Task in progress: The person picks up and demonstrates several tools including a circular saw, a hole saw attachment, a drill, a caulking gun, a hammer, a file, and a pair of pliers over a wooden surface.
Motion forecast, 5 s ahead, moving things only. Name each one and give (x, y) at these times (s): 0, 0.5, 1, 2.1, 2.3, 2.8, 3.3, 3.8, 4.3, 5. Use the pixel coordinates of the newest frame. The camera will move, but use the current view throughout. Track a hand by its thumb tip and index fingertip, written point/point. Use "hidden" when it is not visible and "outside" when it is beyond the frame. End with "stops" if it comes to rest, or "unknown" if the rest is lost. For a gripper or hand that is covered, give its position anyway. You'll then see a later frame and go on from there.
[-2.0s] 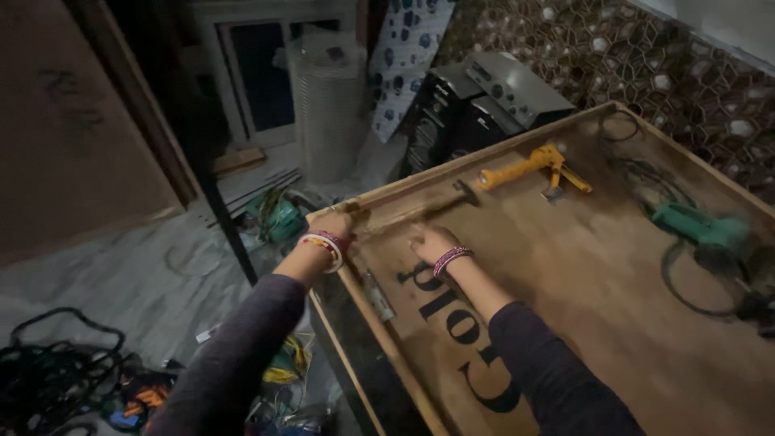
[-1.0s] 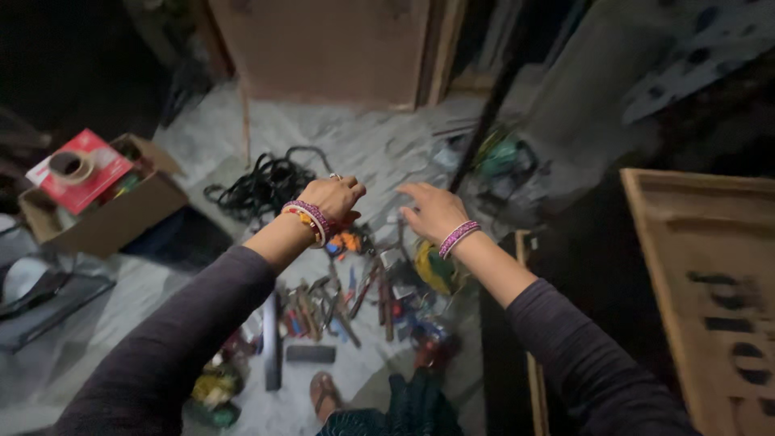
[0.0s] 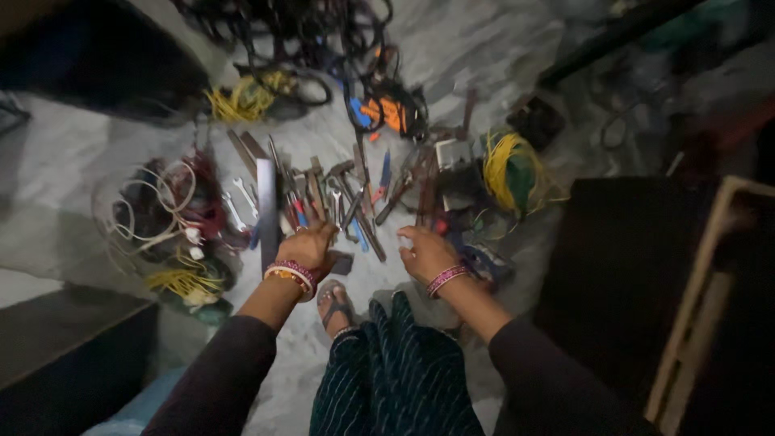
small dark utility knife: (352, 208) (352, 208) (352, 208) (363, 219) (382, 218) (641, 193) hidden hidden outside outside
left hand: (335, 256)/(333, 232) (343, 234)/(337, 218) (338, 214)/(336, 200) (359, 228)/(355, 217) (372, 224)/(375, 216) (564, 207)/(564, 153) unknown
right hand: (402, 250)/(400, 232) (369, 224)/(369, 214) (375, 201)/(375, 196) (380, 224)/(374, 225) (400, 220)/(391, 215) outside unknown

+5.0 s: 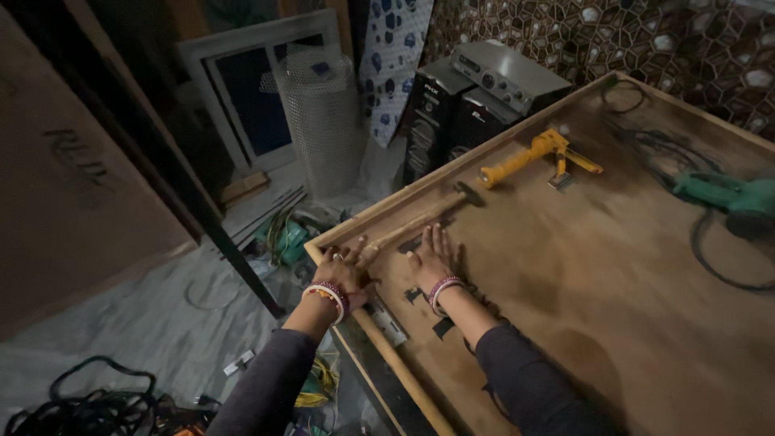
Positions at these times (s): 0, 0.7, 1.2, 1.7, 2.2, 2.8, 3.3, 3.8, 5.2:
small dark utility knife: (421, 236) (419, 234) (419, 235) (416, 254) stops
left hand: (374, 285)/(375, 247) (378, 287)/(369, 243) (377, 286)/(368, 242) (371, 284)/(354, 242) (192, 389)/(189, 337) outside outside outside outside
right hand: (410, 254)/(429, 224) (401, 254)/(416, 230) (398, 255)/(408, 235) (396, 261)/(415, 231) (245, 323)/(232, 294) outside outside outside outside

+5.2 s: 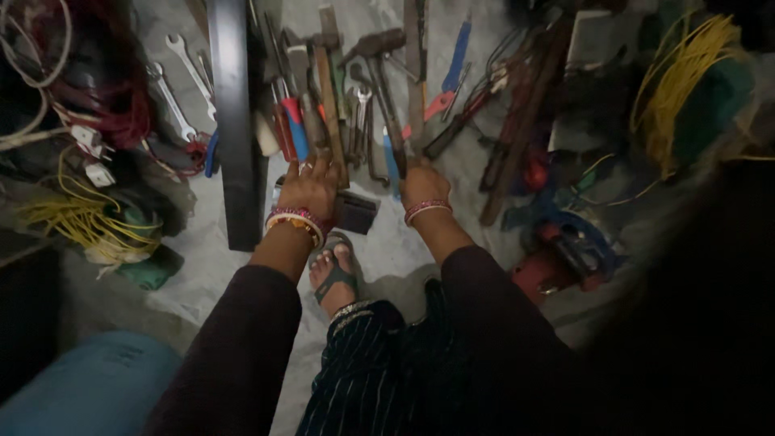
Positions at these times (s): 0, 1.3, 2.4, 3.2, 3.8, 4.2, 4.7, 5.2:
right hand: (406, 181)/(410, 169) outside unknown

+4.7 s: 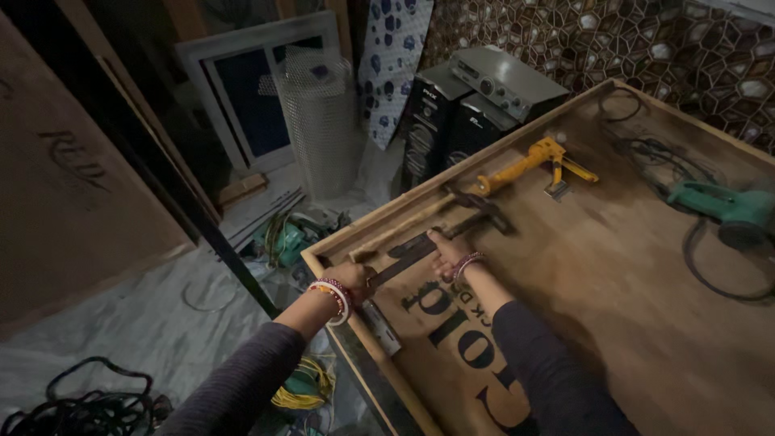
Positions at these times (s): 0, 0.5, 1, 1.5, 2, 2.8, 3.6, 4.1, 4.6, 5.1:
claw hammer with dark metal handle: (426, 247) (431, 251) (447, 243) stops
left hand: (368, 290)/(369, 285) (365, 292)/(372, 288) (316, 259)/(322, 250) (125, 390)/(128, 376) outside outside outside outside outside outside
right hand: (429, 232)/(435, 259) (426, 240)/(439, 264) (383, 244)/(401, 259) (167, 363)/(174, 340) outside outside outside outside outside outside

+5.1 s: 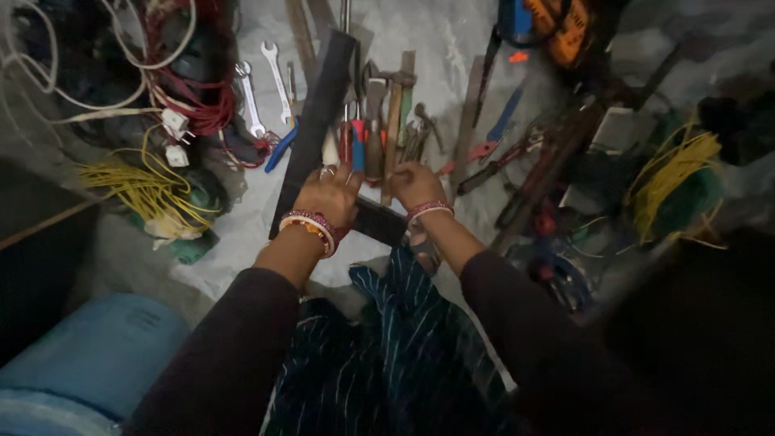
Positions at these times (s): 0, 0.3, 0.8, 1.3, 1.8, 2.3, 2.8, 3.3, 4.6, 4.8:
small hammer with wooden handle: (392, 133) (397, 130) (416, 120) (448, 105) hidden hidden hidden hidden hidden hidden
left hand: (356, 209)/(360, 175) (355, 203)/(356, 172) (344, 194)/(344, 168) (324, 171)/(334, 122) unknown
right hand: (390, 175)/(397, 171) (387, 173)/(396, 169) (412, 162)/(407, 168) (439, 169)/(450, 183) unknown

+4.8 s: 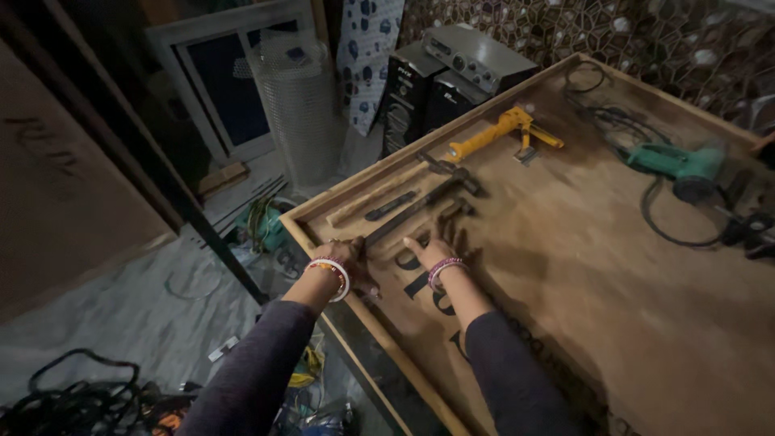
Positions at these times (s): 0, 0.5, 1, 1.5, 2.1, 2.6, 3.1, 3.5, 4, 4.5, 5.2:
left hand: (376, 296)/(357, 238) (375, 295)/(357, 249) (308, 311)/(303, 261) outside/(10, 411) outside outside outside outside outside outside outside
right hand: (404, 242)/(438, 215) (406, 244)/(450, 218) (374, 295)/(392, 273) (75, 415)/(82, 372) outside outside outside outside outside outside outside

